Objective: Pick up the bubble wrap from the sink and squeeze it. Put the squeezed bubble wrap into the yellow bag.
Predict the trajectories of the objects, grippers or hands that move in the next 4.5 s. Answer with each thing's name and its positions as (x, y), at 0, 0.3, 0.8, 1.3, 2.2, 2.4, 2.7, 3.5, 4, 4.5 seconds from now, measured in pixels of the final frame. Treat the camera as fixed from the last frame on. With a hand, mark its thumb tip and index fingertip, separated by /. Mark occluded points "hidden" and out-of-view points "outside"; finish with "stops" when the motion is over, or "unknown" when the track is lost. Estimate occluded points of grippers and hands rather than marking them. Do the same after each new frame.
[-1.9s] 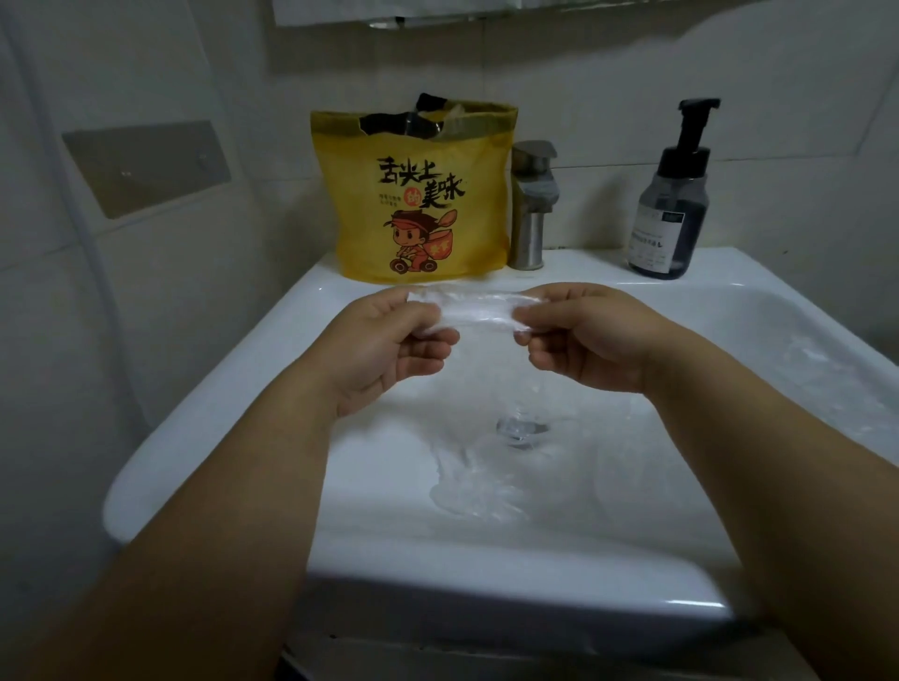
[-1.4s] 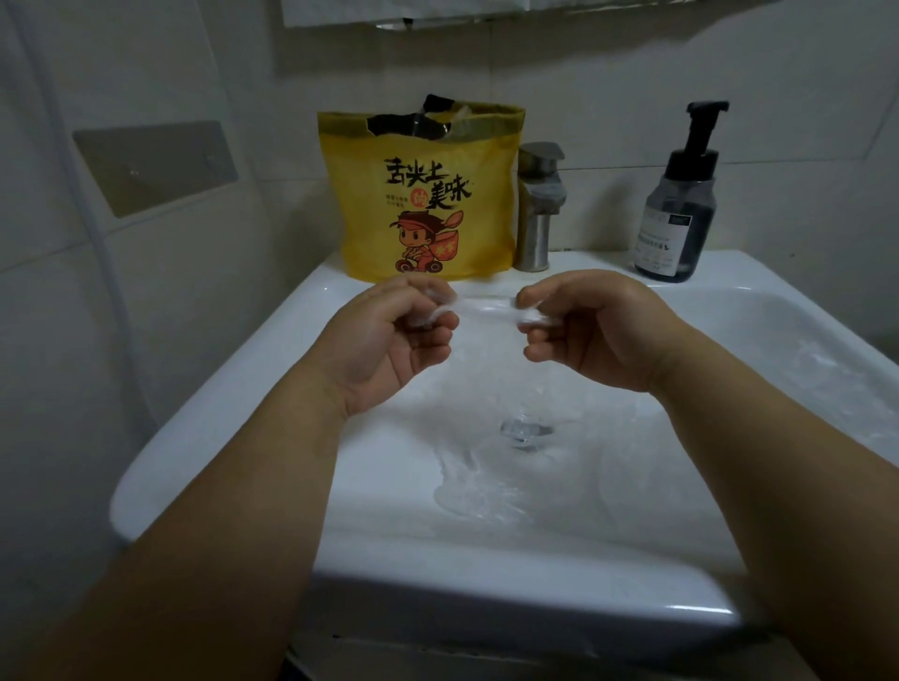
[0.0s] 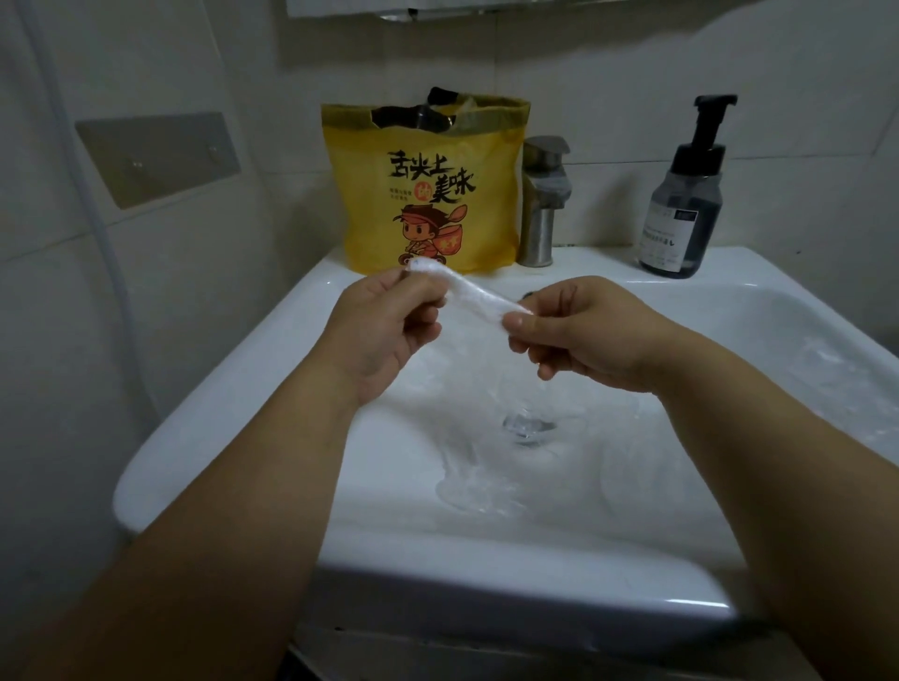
clear bubble wrap: (471, 295) (430, 297) (440, 311) (478, 309) (439, 77) (471, 65) hidden hidden hidden hidden
clear bubble wrap: hidden hidden hidden hidden (548, 348) (548, 348) (548, 348) (548, 348) (516, 284) (505, 296)
left hand: (444, 276)/(444, 281) (513, 277)/(529, 327) (421, 249)/(440, 290) (439, 286)/(448, 304) (367, 51)/(337, 52) (373, 69)/(373, 57) (384, 106)/(400, 93) (459, 234)/(469, 222) (508, 265)/(479, 258) (430, 271)/(439, 263)
right hand: (500, 316)/(495, 330) (459, 330)/(444, 339) (466, 330)/(460, 342) (516, 308)/(506, 317) (502, 49)/(491, 48) (516, 7)/(511, 19) (459, 113)/(463, 127) (503, 259)/(516, 248) (550, 258)/(536, 265) (583, 228)/(574, 260)

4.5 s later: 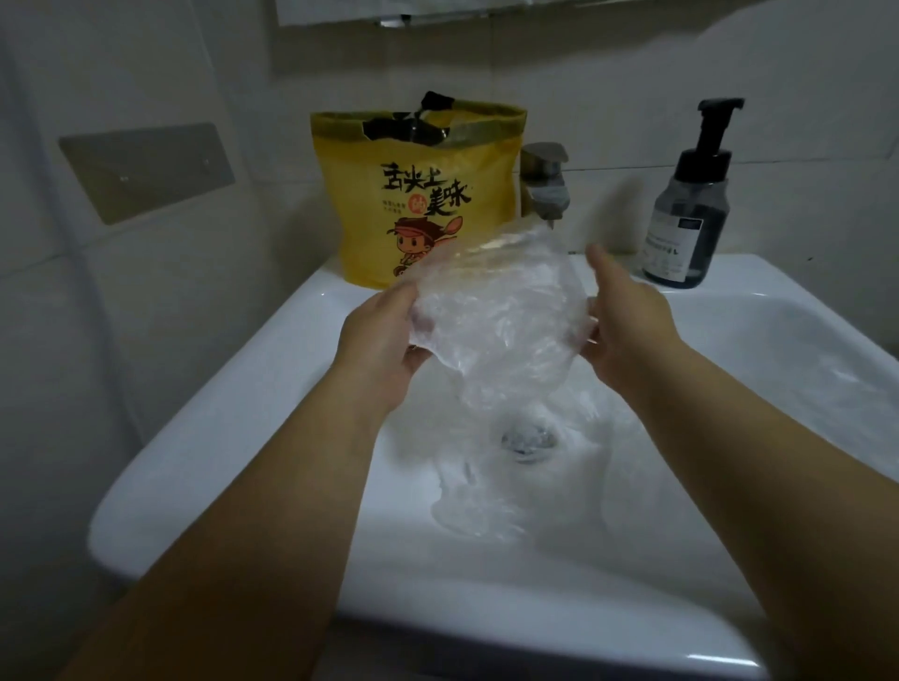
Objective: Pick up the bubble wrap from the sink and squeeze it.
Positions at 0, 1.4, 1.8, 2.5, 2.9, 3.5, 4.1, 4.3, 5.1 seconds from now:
clear bubble wrap: (500, 312) (486, 257) (493, 289) (506, 304) (512, 369) (463, 334) (507, 334) (493, 320) (484, 324)
left hand: (423, 286)/(433, 277) (448, 277)/(458, 263) (437, 268)/(457, 265) (410, 339)/(413, 331) (521, 336)/(508, 297) (432, 256)/(444, 252) (447, 276)/(465, 306) (422, 270)/(419, 294) (418, 282)/(416, 257)
right hand: (581, 241)/(573, 273) (534, 320)/(530, 285) (563, 280)/(537, 263) (575, 233)/(551, 240) (512, 304)/(506, 292) (468, 310)/(461, 324) (521, 272)/(501, 286) (543, 256)/(508, 276) (555, 255)/(537, 252)

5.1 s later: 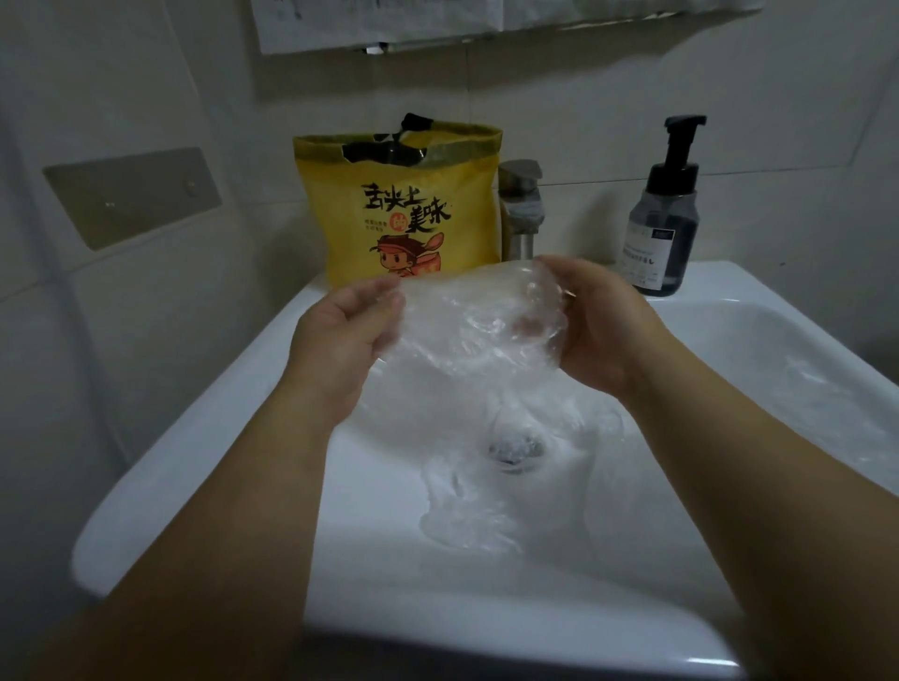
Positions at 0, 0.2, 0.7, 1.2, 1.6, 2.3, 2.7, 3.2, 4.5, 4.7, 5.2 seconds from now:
clear bubble wrap: (464, 337) (455, 337) (464, 302) (479, 318) (485, 300) (477, 263) (508, 274) (519, 329) (413, 343) (430, 324) (464, 335)
left hand: (399, 298)/(396, 273) (395, 307)/(373, 272) (385, 280)/(390, 276) (404, 288)/(359, 255) (451, 347)/(444, 346) (468, 340)/(468, 333) (490, 362)/(492, 360) (481, 429)/(484, 428) (420, 339)/(426, 336) (439, 327)/(446, 306) (458, 347)/(478, 329)
right hand: (529, 268)/(514, 266) (517, 336)/(506, 288) (535, 281)/(529, 277) (524, 263)/(537, 246) (534, 249)/(527, 283) (531, 233)/(507, 252) (455, 301)/(433, 324) (535, 256)/(501, 275) (429, 380)/(418, 367) (442, 316)/(455, 350) (467, 312)/(466, 314)

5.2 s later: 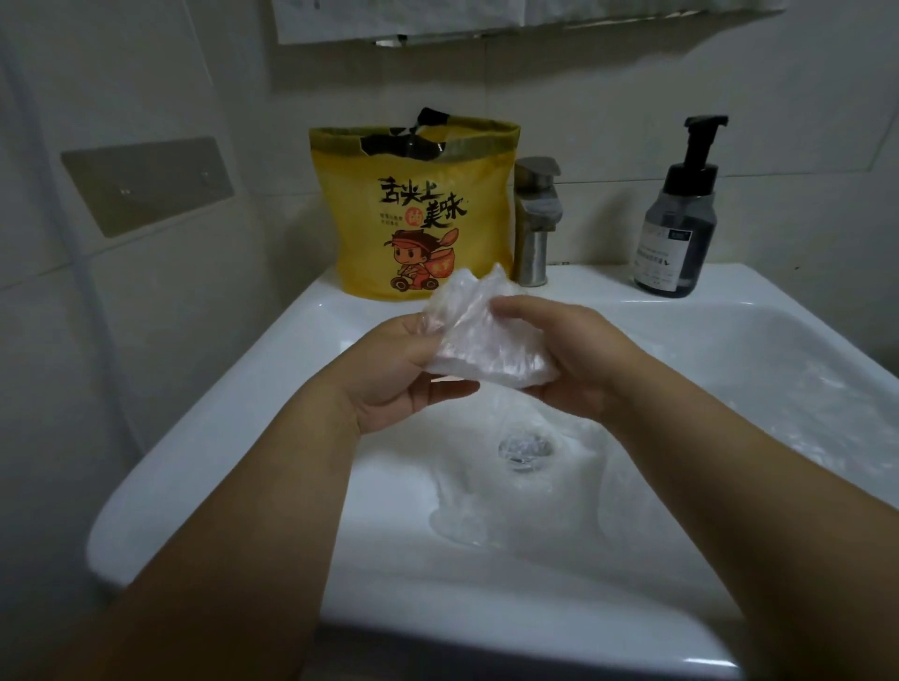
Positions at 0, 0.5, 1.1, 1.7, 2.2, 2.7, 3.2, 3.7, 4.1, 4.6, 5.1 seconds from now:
clear bubble wrap: (480, 331) (452, 334) (486, 324) (485, 334) (479, 339) (483, 327) (480, 320) (465, 289) (425, 298) (461, 324) (473, 324)
left hand: (475, 344)/(495, 325) (444, 311)/(448, 307) (454, 328)/(467, 305) (438, 337)/(454, 318) (432, 279)/(454, 329) (473, 344)/(467, 311) (458, 318)/(456, 319) (423, 267)/(412, 262) (468, 285)/(509, 310) (410, 283)/(422, 313) (453, 321)/(453, 310)
right hand: (485, 308)/(482, 311) (467, 325)/(509, 290) (510, 330)/(497, 304) (525, 320)/(506, 316) (500, 330)/(499, 335) (509, 347)/(501, 289) (512, 311)/(511, 324) (499, 305)/(493, 330) (456, 327)/(451, 350) (498, 323)/(495, 343) (498, 328)/(490, 340)

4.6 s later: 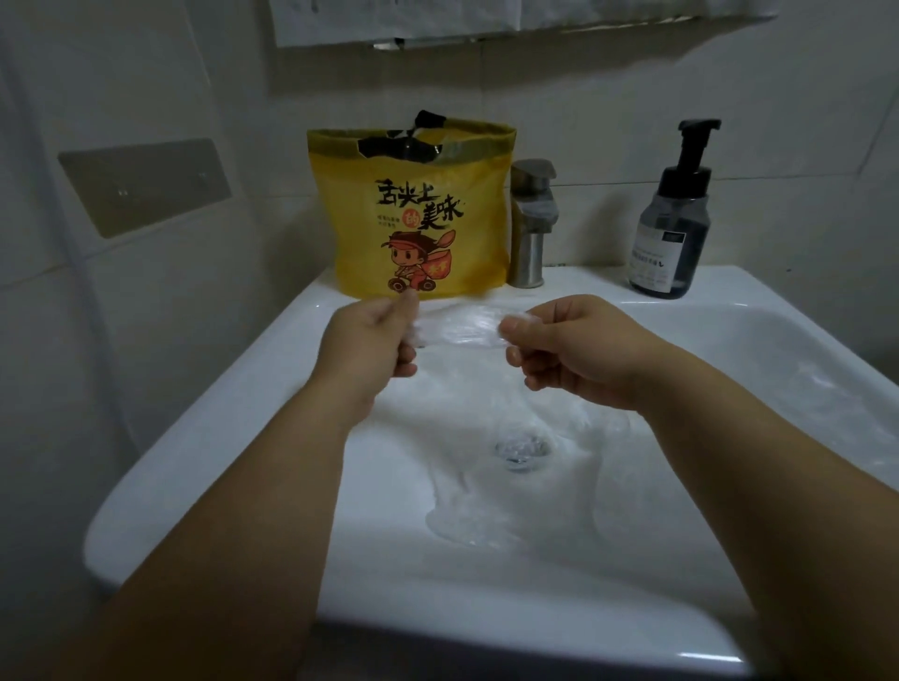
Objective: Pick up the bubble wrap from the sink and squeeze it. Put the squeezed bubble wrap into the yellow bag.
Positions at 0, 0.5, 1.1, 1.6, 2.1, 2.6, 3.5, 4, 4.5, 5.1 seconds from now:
clear bubble wrap: (458, 324) (469, 325) (481, 313) (479, 320) (443, 298) (433, 325) (466, 319) (451, 256) (416, 129) hidden
left hand: (408, 284)/(420, 313) (450, 322)/(450, 311) (443, 324)/(461, 309) (448, 327)/(455, 313) (458, 281)/(467, 293) (422, 268)/(466, 305) (422, 283)/(430, 317) (385, 231)/(400, 245) (361, 124)/(378, 138) (314, 126)/(319, 110)
right hand: (495, 323)/(492, 343) (495, 329)/(487, 340) (520, 316)/(504, 302) (509, 321)/(504, 307) (478, 327)/(472, 342) (464, 347)/(458, 358) (500, 334)/(497, 347) (507, 261)/(500, 272) (469, 123)/(456, 124) (380, 152)/(393, 165)

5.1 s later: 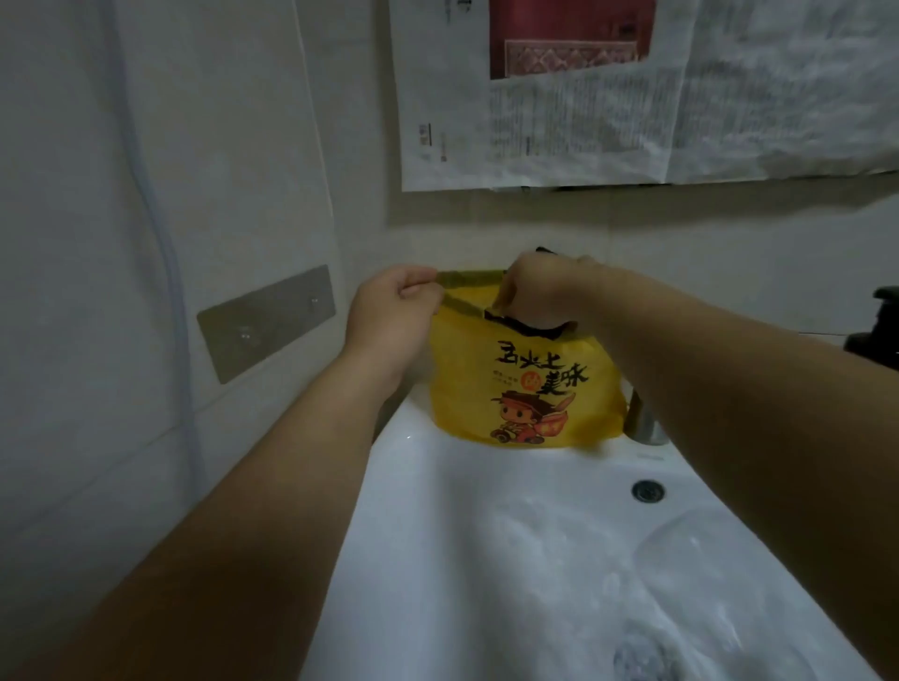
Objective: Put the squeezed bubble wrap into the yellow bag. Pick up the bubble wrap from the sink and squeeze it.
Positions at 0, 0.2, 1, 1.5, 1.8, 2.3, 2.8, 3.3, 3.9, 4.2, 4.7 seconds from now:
clear bubble wrap: hidden hidden outside outside (650, 621) (665, 589) (649, 609) (703, 607) (663, 579) (717, 626) (661, 614)
left hand: (436, 282)/(444, 269) (440, 285)/(447, 270) outside/(636, 622) (648, 649)/(655, 657) (710, 597)/(664, 558) (620, 582)/(619, 561) (645, 586)/(662, 570) (710, 608)/(715, 567) (573, 506)/(593, 505) (660, 573)/(645, 551) (603, 521)/(579, 497)
right hand: (496, 299)/(506, 306) (500, 278)/(512, 260) outside/(730, 651) outside/(649, 599) (686, 580)/(659, 567) (705, 627)/(693, 554) (649, 635)/(645, 535) (682, 569)/(679, 543) (750, 547)/(737, 536) (791, 537)/(797, 552) (736, 595)/(729, 577)

